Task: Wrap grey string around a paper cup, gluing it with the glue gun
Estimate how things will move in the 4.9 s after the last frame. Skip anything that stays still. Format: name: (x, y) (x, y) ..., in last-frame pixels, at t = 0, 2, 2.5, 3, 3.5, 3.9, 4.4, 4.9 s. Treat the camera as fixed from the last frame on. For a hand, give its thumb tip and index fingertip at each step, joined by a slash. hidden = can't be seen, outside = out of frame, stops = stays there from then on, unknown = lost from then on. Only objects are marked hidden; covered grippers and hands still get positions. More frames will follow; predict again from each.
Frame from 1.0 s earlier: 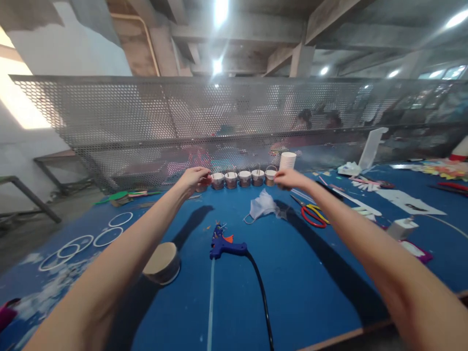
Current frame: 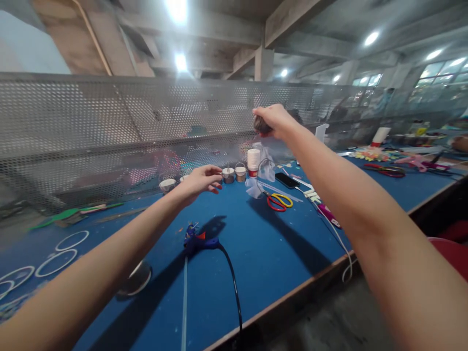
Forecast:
ball of grey string: (262, 124) hidden hidden (174, 195) (155, 212) (157, 227) (206, 265) (249, 235)
blue glue gun: (197, 243) (197, 243) (197, 243) (197, 243) (193, 244) (211, 215) (215, 223) (214, 221)
clear plastic bag: (260, 177) (287, 204) (274, 187) stops
right hand: (251, 111)/(253, 116) (271, 193)/(270, 190) (278, 177)/(273, 172) (202, 213)/(188, 172) (202, 252)/(201, 246) (214, 220)/(213, 228) (227, 224)/(224, 225) (247, 242)/(238, 232)

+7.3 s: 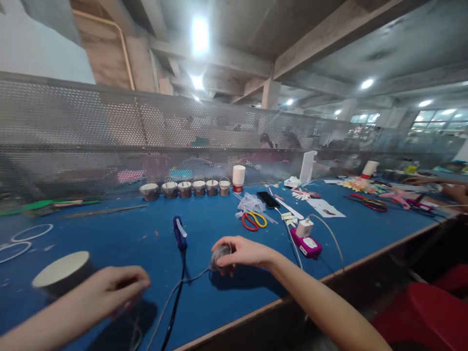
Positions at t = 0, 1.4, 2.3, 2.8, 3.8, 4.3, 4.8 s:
ball of grey string: (221, 257) (241, 236) (235, 208) stops
red and yellow scissors: (253, 219) (253, 219) (253, 224) (261, 200) (238, 220) (236, 220) (231, 222)
left hand: (160, 287)/(154, 292) (205, 296)/(213, 307) (204, 285)/(213, 295) (204, 286)/(212, 297) (204, 290)/(213, 299) (205, 290)/(212, 302) (204, 291)/(211, 305)
right hand: (215, 269)/(213, 255) (232, 237)/(233, 228) (259, 229)/(258, 225) (265, 188)/(260, 206) (232, 220)/(246, 229) (229, 220)/(243, 230) (225, 222)/(240, 230)

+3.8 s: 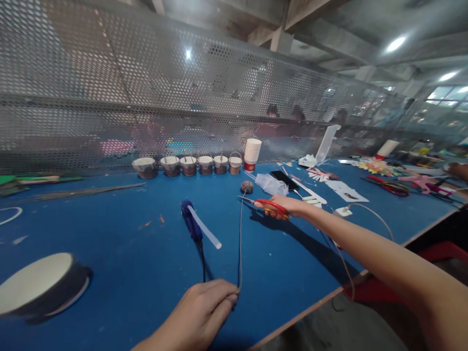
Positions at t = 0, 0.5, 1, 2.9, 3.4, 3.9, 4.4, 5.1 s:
cut length of grey string: hidden (241, 245) (238, 250) (179, 278) (170, 295) (138, 267) (134, 330) outside
red and yellow scissors: (265, 207) (262, 207) (259, 210) (287, 232) stops
left hand: (233, 295)/(244, 303) (235, 296)/(243, 307) (234, 297)/(243, 311) (51, 312)/(80, 291) (47, 342)/(86, 316) unknown
right hand: (252, 204)/(268, 215) (247, 204)/(263, 215) (243, 206)/(260, 216) (304, 178)/(311, 177) (294, 211)/(290, 213) (250, 240)/(246, 244) (290, 219)/(289, 218) (237, 288)/(241, 287)

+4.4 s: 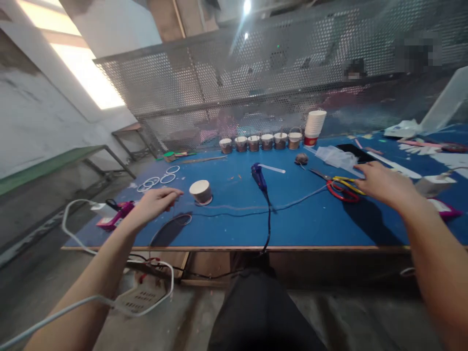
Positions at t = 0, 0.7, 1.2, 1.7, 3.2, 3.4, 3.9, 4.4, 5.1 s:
cut length of grey string: (234, 212) (231, 225) (235, 208) (279, 195) (286, 196) (288, 196) (294, 199) (290, 195) (278, 188)
string-wrapped paper cup: (201, 192) (201, 192) (201, 192) (201, 192) (201, 192) (201, 192) (202, 189) (225, 174) (227, 182)
left hand: (180, 195)/(184, 196) (207, 206)/(207, 212) (213, 210)/(211, 217) (205, 207)/(205, 213) (225, 214)/(222, 225) (220, 211)/(217, 220) (204, 194)/(205, 193) (220, 175)/(218, 178) (219, 181)/(223, 181)
right hand: (345, 176)/(345, 176) (289, 197)/(292, 203) (263, 203)/(264, 209) (361, 163)/(353, 165) (227, 220)/(221, 216) (228, 208)/(226, 210) (240, 199)/(236, 201) (243, 199)/(239, 200) (236, 192)/(237, 184)

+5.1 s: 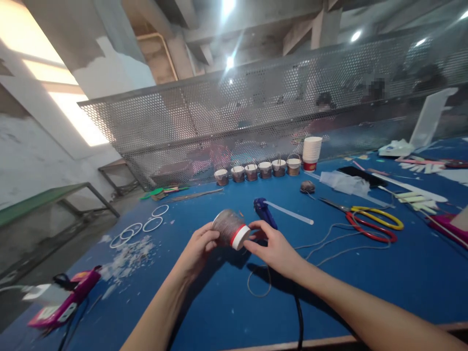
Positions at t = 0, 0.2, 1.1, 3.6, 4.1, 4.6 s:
left hand: (222, 233)/(226, 230) (226, 237)/(228, 229) (231, 234)/(230, 234) (229, 228)/(224, 229) (230, 229)/(226, 229) (235, 234)/(231, 234)
right hand: (244, 244)/(244, 231) (240, 249)/(243, 229) (244, 244)/(248, 219) unknown

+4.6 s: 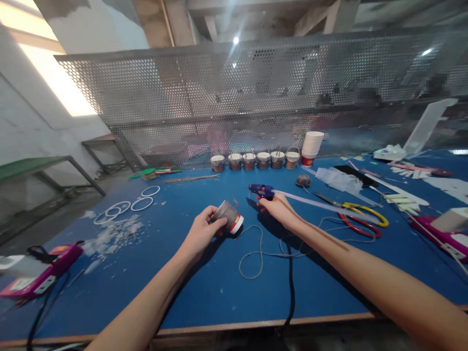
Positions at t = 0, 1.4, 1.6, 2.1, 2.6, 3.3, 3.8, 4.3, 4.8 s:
cut length of grey string: (278, 253) (278, 253) (278, 253) (278, 253) (278, 253) (278, 253) (306, 237) stops
blue glue gun: (263, 192) (261, 234) (261, 233) (260, 234) (273, 203) stops
string-wrapped paper cup: (229, 217) (227, 216) (227, 216) (227, 216) (223, 214) (219, 210) (224, 216) (225, 219) (225, 221)
left hand: (229, 219)/(224, 219) (229, 223)/(224, 219) (229, 223)/(224, 219) (229, 223)/(224, 219) (225, 219)/(220, 215) (223, 214)/(217, 211) (227, 220)/(221, 216) (227, 226)/(224, 221) (230, 229)/(225, 225)
right hand: (260, 201)/(255, 202) (259, 239)/(261, 244) (258, 239)/(262, 244) (258, 239)/(262, 245) (265, 206)/(269, 217) (275, 218)/(274, 215) (240, 231)/(242, 234) (240, 227)/(238, 232) (237, 227)/(236, 232)

